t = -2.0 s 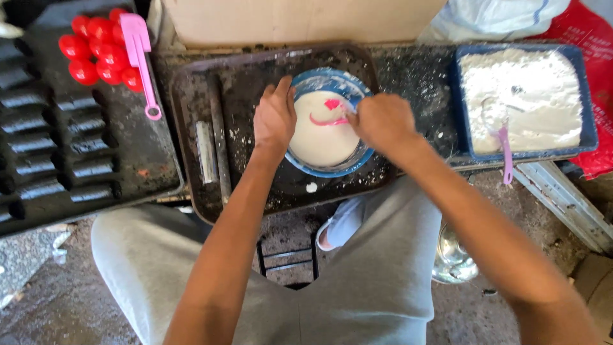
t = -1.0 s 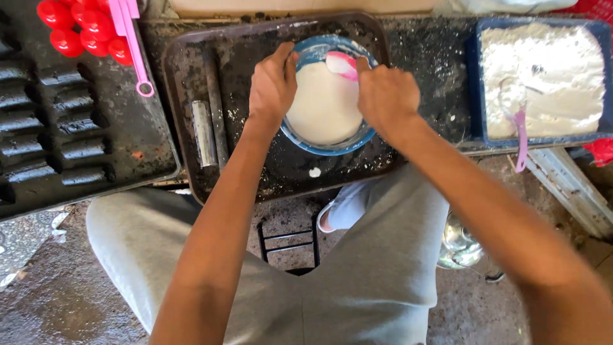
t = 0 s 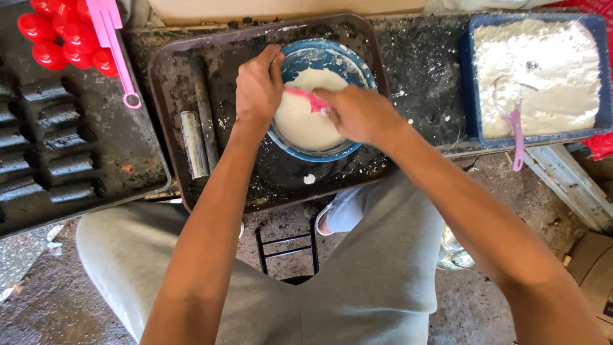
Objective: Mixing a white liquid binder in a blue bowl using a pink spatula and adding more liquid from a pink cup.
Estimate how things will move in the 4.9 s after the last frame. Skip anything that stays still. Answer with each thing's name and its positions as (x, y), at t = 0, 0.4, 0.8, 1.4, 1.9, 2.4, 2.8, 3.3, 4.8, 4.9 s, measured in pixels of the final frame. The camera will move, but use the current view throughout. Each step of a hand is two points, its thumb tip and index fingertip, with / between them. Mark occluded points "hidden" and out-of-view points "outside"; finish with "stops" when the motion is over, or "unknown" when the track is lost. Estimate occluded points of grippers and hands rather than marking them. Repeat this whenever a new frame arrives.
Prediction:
pink paddle spatula: (315, 102) (321, 127) (361, 118) (342, 70) (321, 103) (326, 137) (355, 132) (400, 83) (323, 116) (318, 121)
left hand: (277, 58)/(282, 52) (280, 62)/(282, 53) (279, 61)/(281, 53) (284, 61)/(275, 62) (283, 59)/(276, 60) (284, 61)/(275, 55) (284, 64)/(276, 62) stops
right hand: (336, 112)/(317, 95) (347, 133)/(326, 117) (419, 126)/(363, 103) (362, 74)/(357, 80) (331, 108)/(330, 115) (348, 143)/(322, 124) (383, 128)/(354, 126) (422, 93)/(414, 89) (326, 119)/(329, 118) (331, 129)/(324, 126)

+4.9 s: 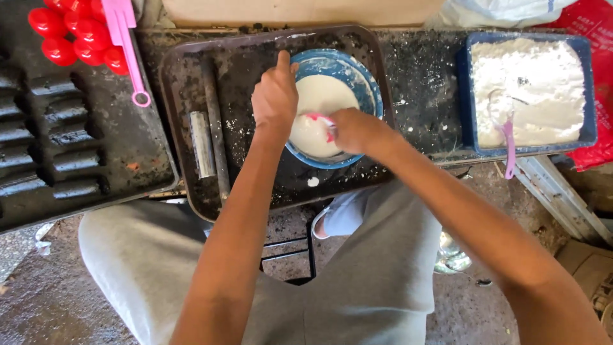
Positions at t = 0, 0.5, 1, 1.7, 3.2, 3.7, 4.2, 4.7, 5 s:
pink paddle spatula: (327, 126) (382, 103) (352, 85) (320, 110) (393, 91) (353, 89) (324, 85) (318, 132) (345, 144)
right hand: (340, 134)/(332, 131) (401, 107)/(400, 106) (365, 99)/(368, 99) (329, 118)/(331, 118) (417, 107)/(414, 96) (369, 106)/(368, 108) (329, 95)/(340, 105) (327, 135)/(326, 134) (367, 148)/(346, 137)

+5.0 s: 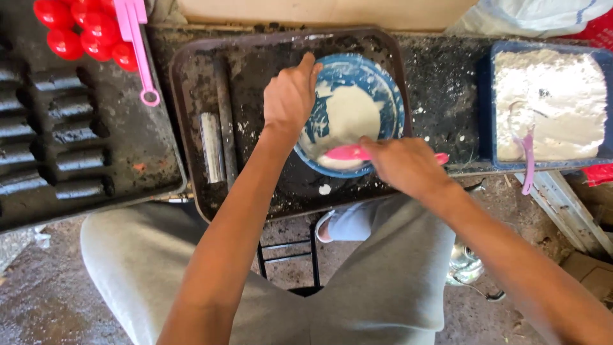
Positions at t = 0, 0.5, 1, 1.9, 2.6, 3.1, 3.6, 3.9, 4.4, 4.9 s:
pink paddle spatula: (365, 153) (389, 93) (349, 94) (402, 149) (365, 89) (331, 113) (372, 152) (405, 135) (390, 85) (374, 107)
right hand: (388, 159)/(365, 146) (400, 92)/(403, 98) (356, 104)/(367, 114) (419, 163)/(410, 151) (374, 107)/(380, 109) (333, 123)/(332, 138) (388, 163)/(376, 154) (424, 140)/(419, 133) (402, 98)/(397, 88) (394, 106)/(392, 115)

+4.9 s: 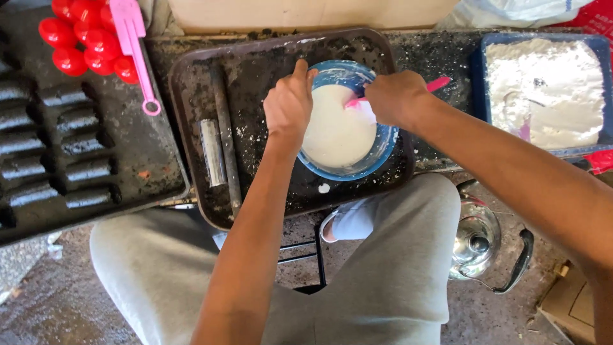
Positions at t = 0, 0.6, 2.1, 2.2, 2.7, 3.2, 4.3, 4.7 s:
pink paddle spatula: (369, 103) (361, 136) (343, 129) (348, 131) (375, 143) (362, 160) (344, 126) (348, 93)
left hand: (315, 73)/(302, 74) (316, 74)/(302, 75) (316, 76)/(308, 71) (315, 75)/(306, 71) (310, 79)/(301, 79) (308, 91)/(303, 80) (310, 85)/(310, 83) (309, 86)/(307, 83)
right hand: (388, 102)/(388, 110) (360, 159)/(345, 129) (360, 147)/(347, 144) (364, 150)/(355, 146) (395, 149)/(390, 150) (371, 160)/(386, 165) (354, 129)/(354, 132) (354, 105)/(350, 110)

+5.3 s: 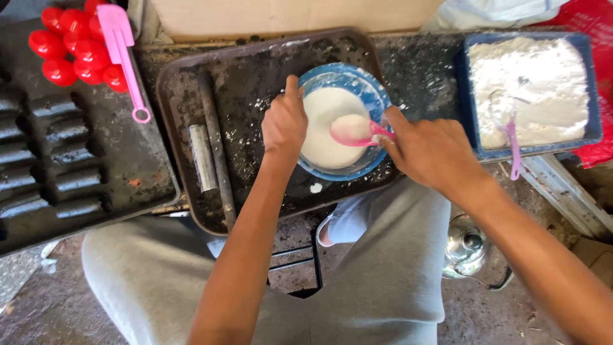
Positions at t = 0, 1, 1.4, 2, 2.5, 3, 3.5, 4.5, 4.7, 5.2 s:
pink paddle spatula: (369, 133) (336, 138) (379, 137) (346, 100) (326, 131) (367, 152) (352, 90) (344, 154) (337, 153) (345, 147)
right hand: (391, 141)/(392, 123) (344, 139)/(347, 143) (400, 148)/(387, 139) (358, 109)/(363, 112) (332, 142)/(335, 147) (388, 160)/(376, 155) (361, 97)/(359, 91) (341, 159)/(331, 152) (342, 163)/(343, 170) (349, 152)/(347, 166)

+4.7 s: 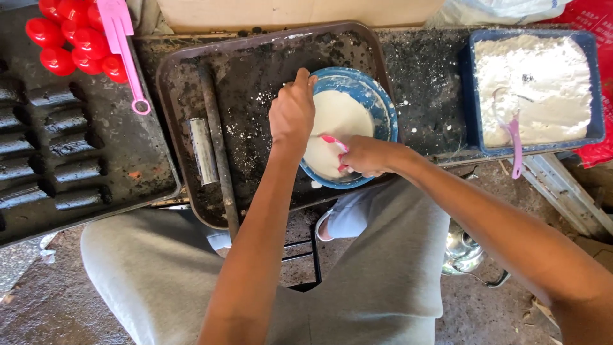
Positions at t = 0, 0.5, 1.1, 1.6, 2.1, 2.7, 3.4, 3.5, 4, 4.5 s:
pink paddle spatula: (340, 149) (349, 143) (422, 90) (437, 85) (426, 85) (347, 65) (320, 106) (322, 119) (365, 95) (347, 80)
round blue mixing bowl: (345, 127) (350, 123) (347, 124) (348, 123) (346, 118) (315, 100) (319, 102) (318, 103) (316, 103) (320, 108)
left hand: (314, 81)/(308, 82) (316, 80)/(311, 85) (313, 83)/(306, 86) (312, 83)/(305, 87) (304, 80)/(298, 87) (279, 53)/(270, 55) (283, 56)/(276, 55) (281, 57)/(275, 57) (281, 64)/(273, 54) (278, 69)/(275, 70)
right hand: (345, 160)/(346, 167) (353, 149)/(351, 163) (436, 98)/(440, 117) (448, 98)/(437, 78) (433, 95)/(429, 83) (365, 69)/(351, 53) (329, 115)/(331, 121) (334, 131)/(333, 132) (382, 94)/(363, 91) (355, 88)/(358, 95)

